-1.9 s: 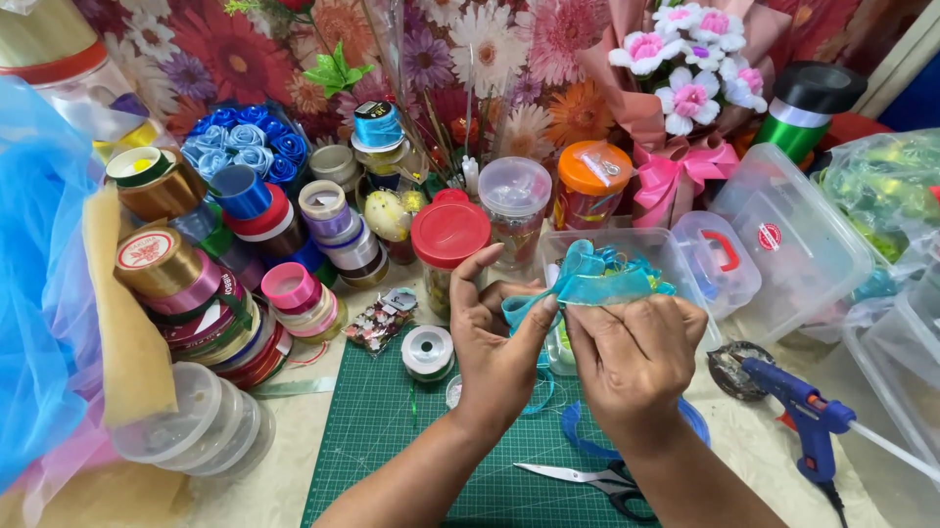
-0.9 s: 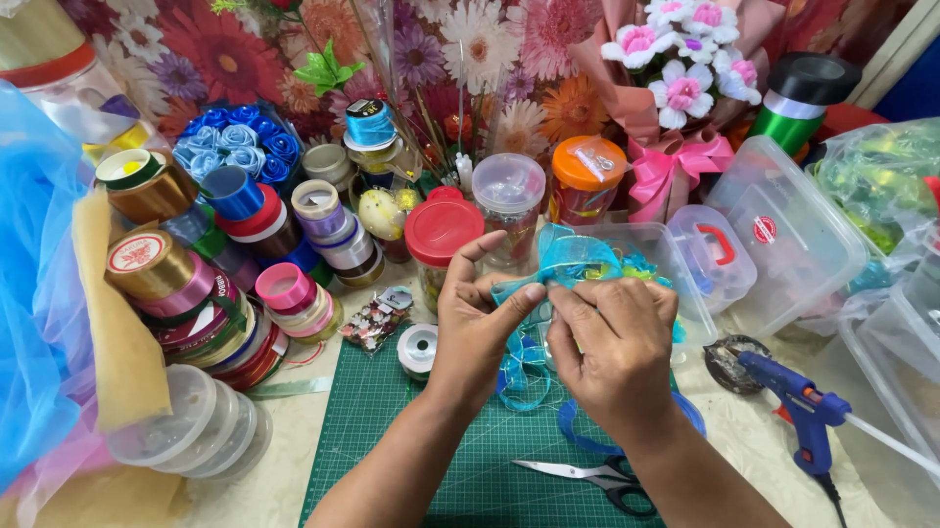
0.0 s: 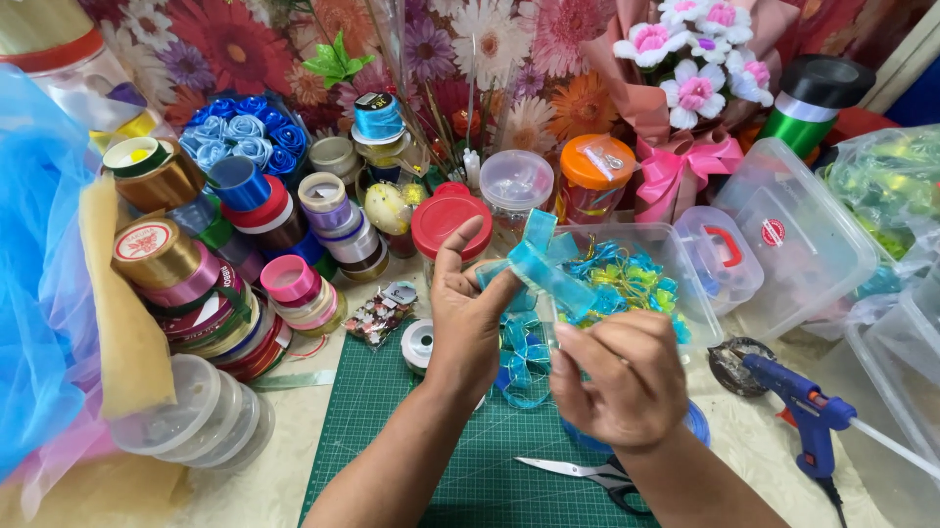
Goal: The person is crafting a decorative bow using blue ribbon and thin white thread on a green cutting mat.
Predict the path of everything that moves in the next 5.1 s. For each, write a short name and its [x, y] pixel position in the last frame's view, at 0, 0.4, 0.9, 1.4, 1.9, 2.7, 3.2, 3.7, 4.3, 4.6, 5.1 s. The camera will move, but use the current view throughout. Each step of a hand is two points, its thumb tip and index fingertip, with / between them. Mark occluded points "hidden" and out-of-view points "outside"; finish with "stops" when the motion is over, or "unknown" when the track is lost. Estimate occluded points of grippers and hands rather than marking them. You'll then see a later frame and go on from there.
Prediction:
turquoise sheer ribbon bow: [533, 268] [549, 283] [562, 290] [564, 290] [566, 291] [566, 288] [568, 287] [570, 285] [568, 288] [564, 287] [529, 279]
left hand: [524, 264]/[484, 220] [547, 275]/[497, 222] [555, 291]/[513, 227] [556, 288]/[512, 224] [561, 293]/[514, 220] [559, 290]/[509, 219] [553, 286]/[496, 219] [561, 293]/[512, 220] [574, 298]/[518, 215] [567, 293]/[511, 217] [538, 278]/[479, 218]
right hand: [559, 351]/[564, 330] [569, 302]/[583, 283] [569, 285]/[575, 280] [567, 280]/[570, 279] [569, 287]/[575, 284] [567, 282]/[572, 275] [574, 286]/[575, 281] [571, 280]/[575, 281] [571, 281]/[572, 286] [566, 284]/[569, 284] [504, 386]/[534, 319]

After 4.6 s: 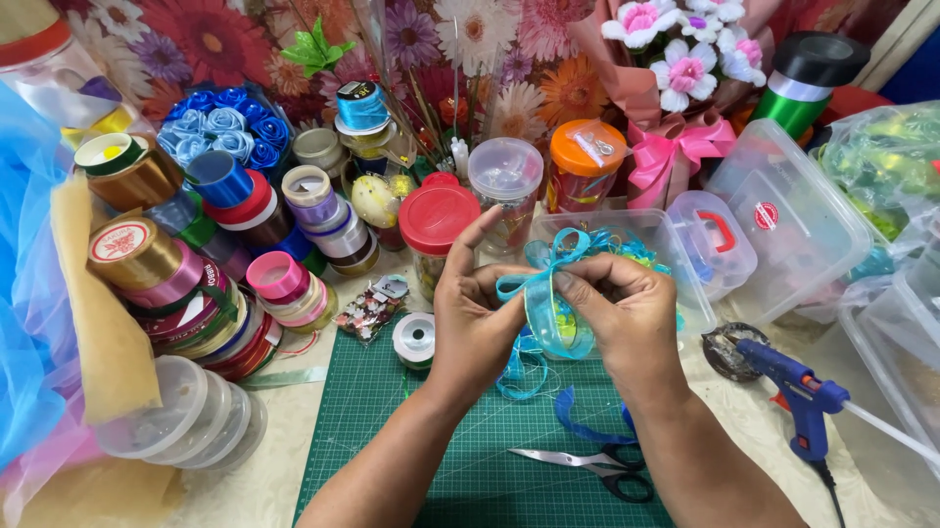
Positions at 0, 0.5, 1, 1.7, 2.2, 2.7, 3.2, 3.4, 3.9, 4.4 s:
turquoise sheer ribbon bow: [549, 279] [514, 272] [532, 271] [538, 274] [541, 277] [537, 277] [540, 276] [542, 276] [539, 268] [538, 268]
left hand: [552, 285]/[494, 209] [523, 271]/[462, 211] [539, 280]/[490, 215] [539, 288]/[504, 219] [544, 299]/[519, 226] [542, 296]/[516, 219] [544, 301]/[515, 221] [547, 304]/[517, 220] [544, 295]/[509, 217] [537, 287]/[499, 215]
right hand: [552, 276]/[555, 276] [487, 382]/[517, 313] [555, 276]/[563, 273] [546, 278]/[562, 275] [550, 281]/[564, 278] [546, 282]/[558, 279] [550, 283]/[579, 276] [552, 282]/[582, 277] [551, 281]/[575, 276] [551, 284]/[574, 278]

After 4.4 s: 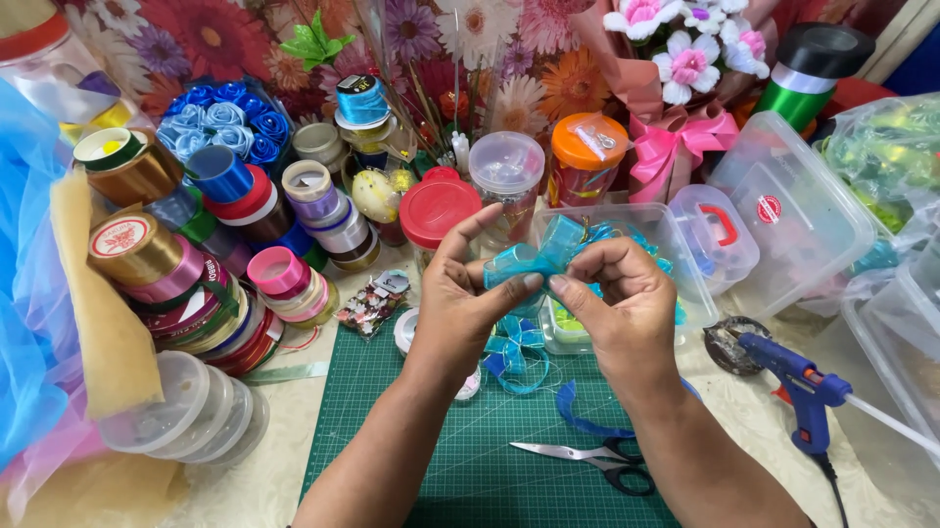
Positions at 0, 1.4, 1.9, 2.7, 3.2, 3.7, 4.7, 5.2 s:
turquoise sheer ribbon bow: [539, 261] [542, 274] [551, 292] [568, 278] [567, 279] [575, 262] [569, 268] [562, 273]
left hand: [538, 281]/[500, 209] [538, 286]/[490, 203] [546, 294]/[507, 208] [562, 323]/[588, 331] [553, 282]/[527, 267] [559, 296]/[532, 211] [560, 289]/[518, 208] [550, 288]/[510, 206]
right hand: [552, 277]/[576, 272] [556, 275]/[557, 272] [556, 291]/[560, 279] [577, 280]/[560, 270] [573, 284]/[571, 270] [584, 268]/[581, 247] [572, 275]/[571, 256] [564, 279]/[563, 259]

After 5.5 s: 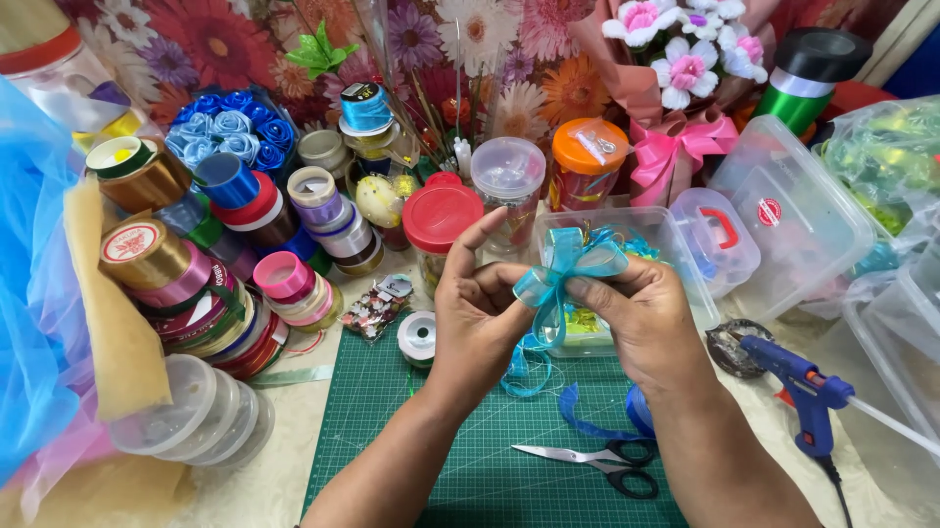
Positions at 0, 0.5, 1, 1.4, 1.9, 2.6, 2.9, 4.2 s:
turquoise sheer ribbon bow: [561, 277] [557, 278] [553, 269] [549, 272] [541, 272] [532, 264] [534, 266] [545, 273]
left hand: [548, 290]/[502, 211] [545, 282]/[499, 206] [486, 261]/[502, 206] [547, 288]/[492, 200] [540, 285]/[486, 201] [528, 269]/[467, 199] [534, 273]/[470, 200] [545, 284]/[504, 210]
right hand: [565, 281]/[563, 262] [555, 280]/[557, 265] [560, 277]/[559, 262] [555, 278]/[553, 267] [547, 282]/[544, 270] [538, 296]/[549, 272] [537, 303]/[549, 261] [550, 279]/[547, 269]

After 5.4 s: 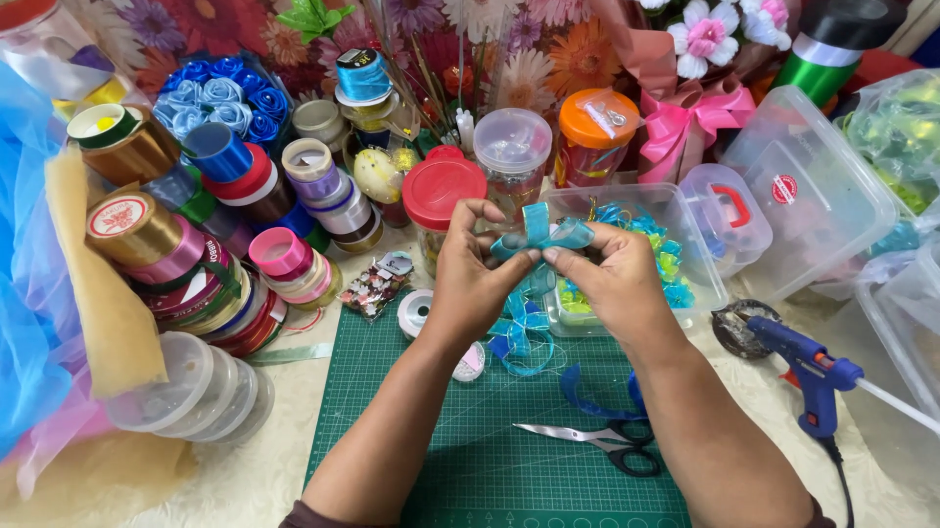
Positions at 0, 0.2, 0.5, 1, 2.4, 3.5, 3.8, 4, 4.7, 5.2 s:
turquoise sheer ribbon bow: [539, 242] [538, 241] [551, 238] [557, 247] [532, 248] [568, 318] [560, 300] [528, 253] [395, 180] [329, 167]
thin white thread: hidden hidden hidden hidden [610, 216] hidden hidden [587, 341] [510, 255] [492, 250]
left hand: [532, 254]/[504, 219] [533, 250]/[512, 234] [545, 265]/[517, 210] [563, 268]/[519, 179] [531, 253]/[482, 177] [553, 325]/[563, 233] [552, 302]/[557, 220] [518, 257]/[517, 198] [389, 193]/[372, 170] [319, 183]/[301, 166]
right hand: [546, 253]/[542, 241] [544, 251]/[544, 242] [559, 245]/[560, 237] [561, 253]/[562, 241] [653, 203]/[665, 164] [579, 319]/[575, 322] [567, 292]/[568, 291] [576, 288]/[575, 284] [611, 312]/[605, 310] [632, 315]/[626, 315]

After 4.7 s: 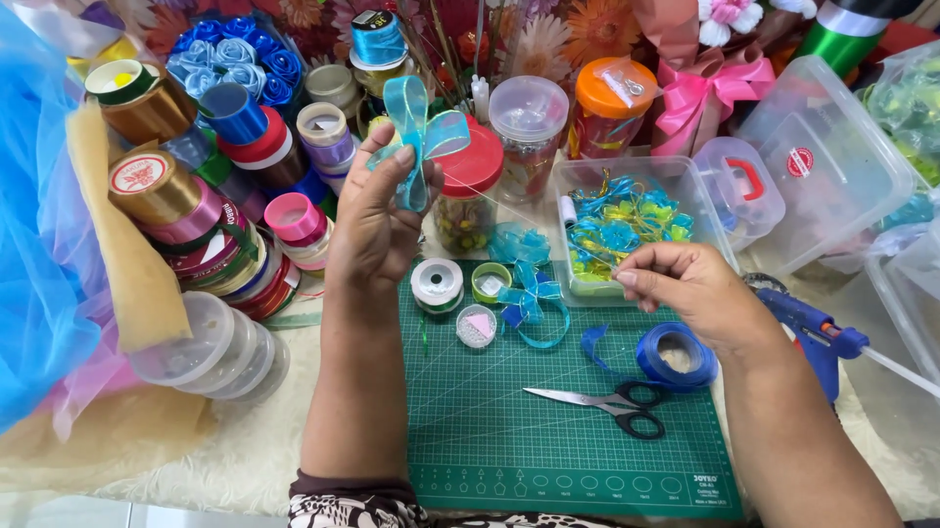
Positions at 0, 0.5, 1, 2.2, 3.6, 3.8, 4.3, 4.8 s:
turquoise sheer ribbon bow: [416, 141] [350, 128] [353, 129] [361, 131] [542, 202] stops
thin white thread: [526, 221] [507, 218] [544, 174] [599, 221] [544, 229] [544, 229] [548, 229] [616, 193]
left hand: [411, 153]/[393, 131] [341, 142]/[321, 126] [343, 141]/[325, 127] [355, 142]/[336, 126] [529, 203]/[504, 164] [532, 200]/[506, 164] [538, 206]/[510, 167] [541, 208]/[491, 163]
right hand: [625, 278]/[619, 277] [644, 282]/[638, 283] [736, 203]/[733, 202] [838, 192]/[859, 210] [553, 240]/[552, 227] [553, 239]/[552, 226] [556, 239]/[557, 232] [670, 180]/[669, 174]

